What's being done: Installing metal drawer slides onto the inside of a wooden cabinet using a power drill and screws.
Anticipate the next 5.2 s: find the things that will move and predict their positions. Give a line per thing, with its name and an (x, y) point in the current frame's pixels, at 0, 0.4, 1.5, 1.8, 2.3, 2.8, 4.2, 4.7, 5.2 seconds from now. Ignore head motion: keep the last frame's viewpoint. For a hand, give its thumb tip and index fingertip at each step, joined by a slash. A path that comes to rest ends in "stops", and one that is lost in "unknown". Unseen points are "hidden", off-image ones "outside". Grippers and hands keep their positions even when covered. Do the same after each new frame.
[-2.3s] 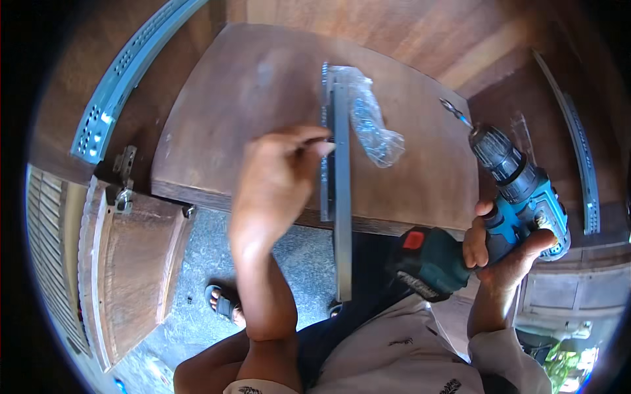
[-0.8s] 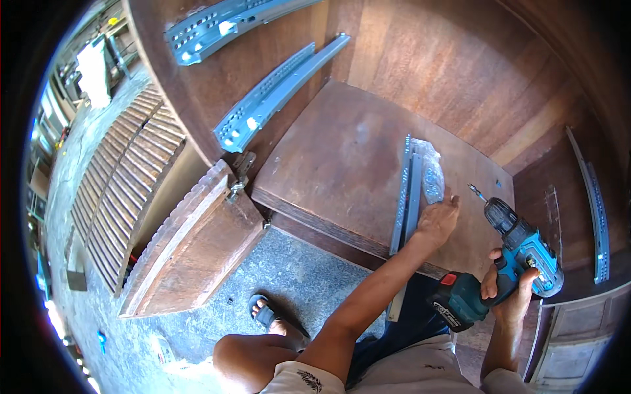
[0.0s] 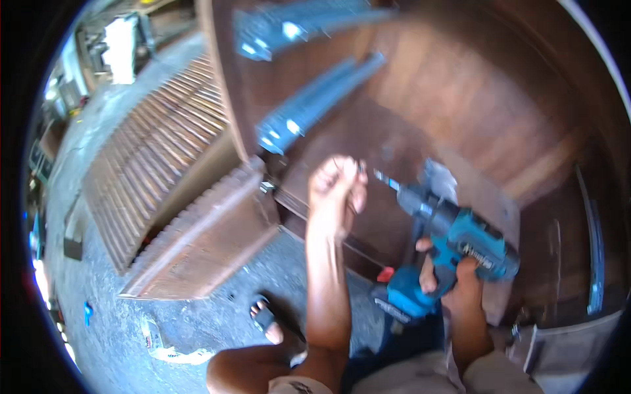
teal cordless drill: (465, 238) (539, 280) (525, 269) (501, 252) (478, 235) (441, 230) (358, 184) (352, 184) (352, 187)
metal drawer slide: (317, 98) (317, 98) (317, 98) (317, 98) (317, 98) (317, 98) (301, 115) stops
small silver screw: hidden hidden (467, 208) (432, 187) (391, 165) (344, 155) (281, 140) (272, 136) (267, 134)
left hand: (352, 163)/(355, 164) (456, 237)/(457, 235) (465, 218)/(463, 213) (424, 177)/(430, 173) (383, 169)/(393, 161) (339, 161)/(352, 151) (261, 174)/(266, 165) (261, 172)/(271, 157) (261, 170)/(269, 162)
right hand: (480, 264)/(445, 226) (545, 296)/(528, 270) (525, 279)/(505, 262) (500, 267)/(482, 240) (484, 255)/(457, 225) (438, 256)/(411, 220) (341, 199)/(327, 196) (343, 198)/(329, 183) (346, 204)/(331, 181)

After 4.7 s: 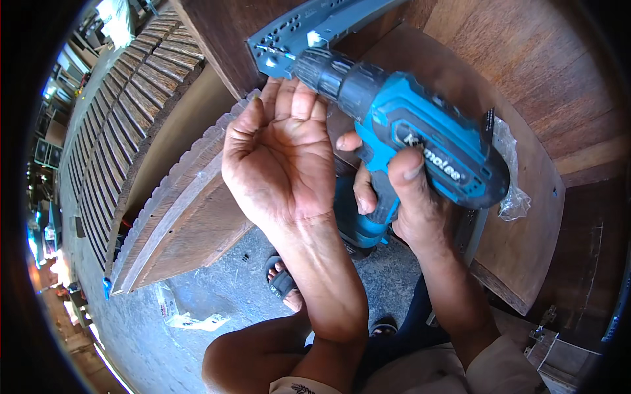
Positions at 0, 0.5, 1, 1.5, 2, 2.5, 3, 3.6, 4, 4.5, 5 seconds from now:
teal cordless drill: (409, 130) (410, 135) (412, 134) (407, 128) (405, 126) (413, 145) (460, 148) (485, 180) (491, 201) (469, 209) (476, 223)
metal drawer slide: (325, 22) (326, 20) (325, 20) (319, 25) (306, 32) (331, 21) (317, 21) (326, 31) stops
small silver screw: (264, 47) (259, 46) (261, 45) (267, 45) (283, 50) (268, 62) (310, 68) (360, 80) (370, 108) (355, 150) (364, 139)
left hand: (252, 109)/(266, 83) (255, 105)/(265, 92) (253, 107)/(267, 87) (246, 115)/(269, 78) (248, 107)/(274, 71) (261, 96)/(287, 79) (282, 84)/(326, 77) (350, 87)/(358, 79) (358, 107)/(366, 102) (356, 141)/(359, 135) (341, 133)/(371, 124)
right hand: (398, 157)/(368, 123) (405, 171)/(369, 121) (403, 172)/(370, 122) (405, 162)/(371, 116) (418, 170)/(365, 107) (441, 180)/(373, 135) (505, 173)/(411, 151) (514, 214)/(427, 176) (512, 229)/(440, 187) (497, 237)/(437, 184) (510, 248)/(436, 194)

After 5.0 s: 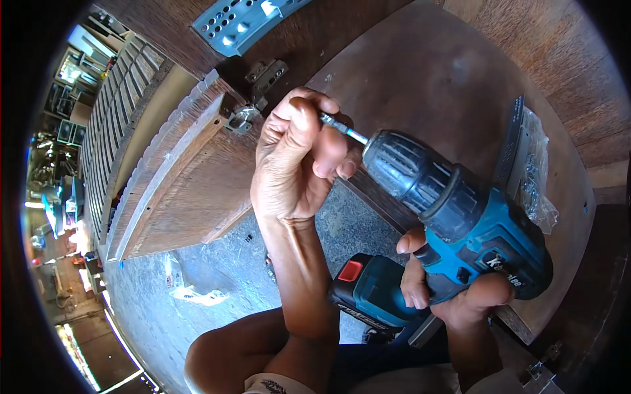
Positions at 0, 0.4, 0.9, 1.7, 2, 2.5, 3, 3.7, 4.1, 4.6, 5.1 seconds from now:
teal cordless drill: (478, 239) (479, 223) (473, 198) (464, 165) (465, 189) (388, 94) (363, 66) (356, 87) (364, 78) (398, 69) (379, 62)
metal drawer slide: (251, 18) (251, 18) (251, 18) (251, 18) (251, 18) outside outside outside outside outside outside
small silver screw: (317, 115) (291, 89) (271, 67) (243, 43) (237, 35) (230, 23) (210, 16) (217, 16) (218, 13) (218, 8) (212, 14)
small dark screw: hidden hidden hidden hidden hidden hidden (177, 80) (179, 78) (173, 78) (191, 77) (199, 79)
left hand: (285, 108)/(329, 96) (258, 79)/(302, 60) (241, 65)/(292, 43) (206, 74)/(266, 48) (215, 80)/(254, 56) (199, 90)/(225, 69) (190, 92)/(196, 69) (189, 89)/(200, 65) (186, 90)/(200, 68) (191, 89)/(211, 67) (201, 93)/(216, 68)
right hand: (516, 284)/(432, 193) (517, 268)/(422, 171) (495, 258)/(407, 159) (484, 252)/(403, 139) (464, 265)/(405, 151) (328, 136)/(324, 126) (314, 96)/(303, 94) (304, 111)/(301, 144) (308, 121)/(301, 136) (329, 129)/(304, 101) (320, 106)/(302, 96)

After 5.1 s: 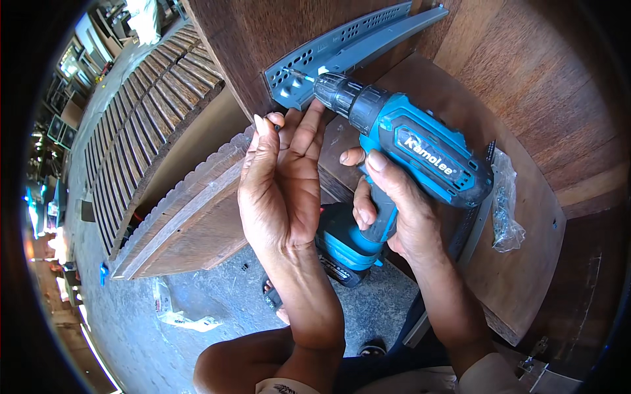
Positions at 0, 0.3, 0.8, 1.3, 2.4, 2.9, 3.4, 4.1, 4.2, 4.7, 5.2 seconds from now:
teal cordless drill: (406, 138) (404, 139) (409, 151) (460, 205) (468, 218) (472, 222) (471, 228) (466, 250) (465, 252) (461, 251) (456, 266)
metal drawer slide: (350, 49) (349, 49) (351, 49) (356, 48) (356, 48) (358, 47) (352, 62) (333, 74) stops
small silver screw: (285, 69) (285, 69) (285, 69) hidden hidden hidden hidden hidden (371, 169) (370, 170) (376, 173)
small dark screw: (277, 127) (278, 127) (278, 128) hidden (413, 169) stops
left hand: (262, 135)/(279, 117) (261, 135)/(279, 119) (263, 132)/(284, 118) (297, 131)/(311, 127) (378, 125)/(373, 122) (338, 109)/(336, 109) (337, 122)/(336, 123) (342, 149)/(359, 150) (358, 155)/(375, 156) (355, 165)/(371, 163) (360, 165)/(382, 165)
right hand: (366, 164)/(351, 154) (367, 163)/(358, 167) (372, 172)/(360, 174) (432, 218)/(411, 202) (449, 224)/(440, 215) (455, 227)/(442, 214) (452, 239)/(434, 226) (492, 265)/(431, 227) (494, 269)/(432, 226) (487, 265)/(428, 225) (476, 271)/(419, 233)

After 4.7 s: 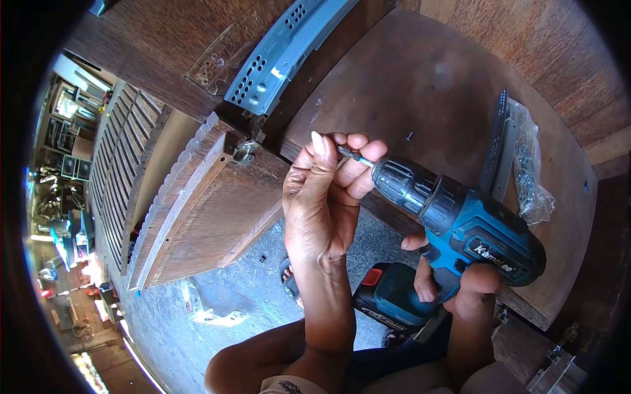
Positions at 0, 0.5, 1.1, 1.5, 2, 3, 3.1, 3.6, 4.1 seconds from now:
teal cordless drill: (471, 233) (467, 253) (478, 257) (477, 253) (458, 255) (459, 255) (464, 254) (473, 249) (474, 251)
metal drawer slide: (289, 47) (289, 47) (289, 47) (286, 36) (286, 26) (280, 19) (273, 25) (252, 40) (247, 45)
small silver screw: (334, 146) (340, 148) (349, 119) (346, 131) (331, 141) (332, 148) (337, 150) (353, 142) (352, 144)
left hand: (312, 144)/(334, 137) (316, 143)/(347, 137) (278, 118)/(307, 103) (252, 103)/(265, 96) (238, 103)/(249, 96) (224, 94)/(241, 87) (221, 96)/(241, 90) (224, 92)/(243, 79) (222, 89)/(246, 81)
right hand: (503, 254)/(430, 201) (490, 261)/(421, 212) (497, 267)/(428, 210) (498, 271)/(429, 212) (483, 268)/(412, 226) (486, 272)/(422, 226) (490, 276)/(429, 223) (498, 288)/(443, 221) (498, 292)/(442, 222)

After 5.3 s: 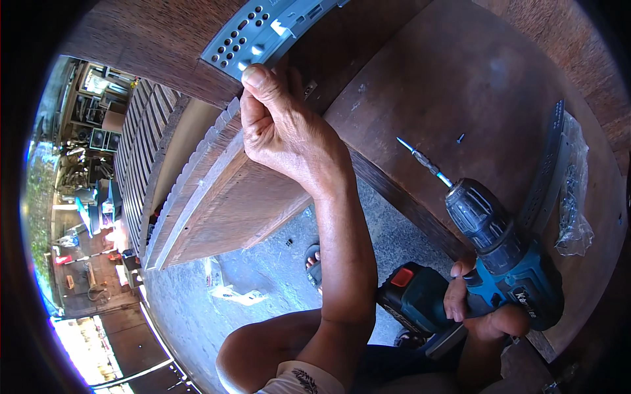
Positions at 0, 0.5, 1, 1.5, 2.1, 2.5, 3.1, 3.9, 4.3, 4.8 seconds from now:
teal cordless drill: (511, 278) (512, 280) (518, 281) (446, 168) (429, 148) (422, 144) (411, 171) (441, 180) (456, 159) (423, 147)
metal drawer slide: (276, 22) (274, 25) (272, 28) (294, 8) (299, 8) (295, 9) (301, 5) (310, 6) (310, 6) (202, 11)
small silver screw: (404, 144) (407, 144) (377, 114) (256, 47) (240, 40) (237, 43) (241, 41) (277, 54) (291, 53) (299, 42)
left hand: (252, 74)/(276, 61) (250, 71)/(278, 57) (251, 73)/(283, 49) (275, 65)/(323, 58) (274, 75)/(324, 76) (267, 75)/(322, 73) (308, 95)/(308, 59) (307, 92)/(316, 70) (297, 98)/(319, 93) (180, 83)/(199, 59)
right hand: (519, 330)/(480, 242) (517, 326)/(475, 241) (519, 357)/(501, 226) (436, 274)/(432, 128) (389, 242)/(406, 128) (380, 235)/(397, 131) (367, 236)/(387, 144) (429, 192)/(381, 159) (426, 162)/(390, 147) (375, 195)/(370, 147)

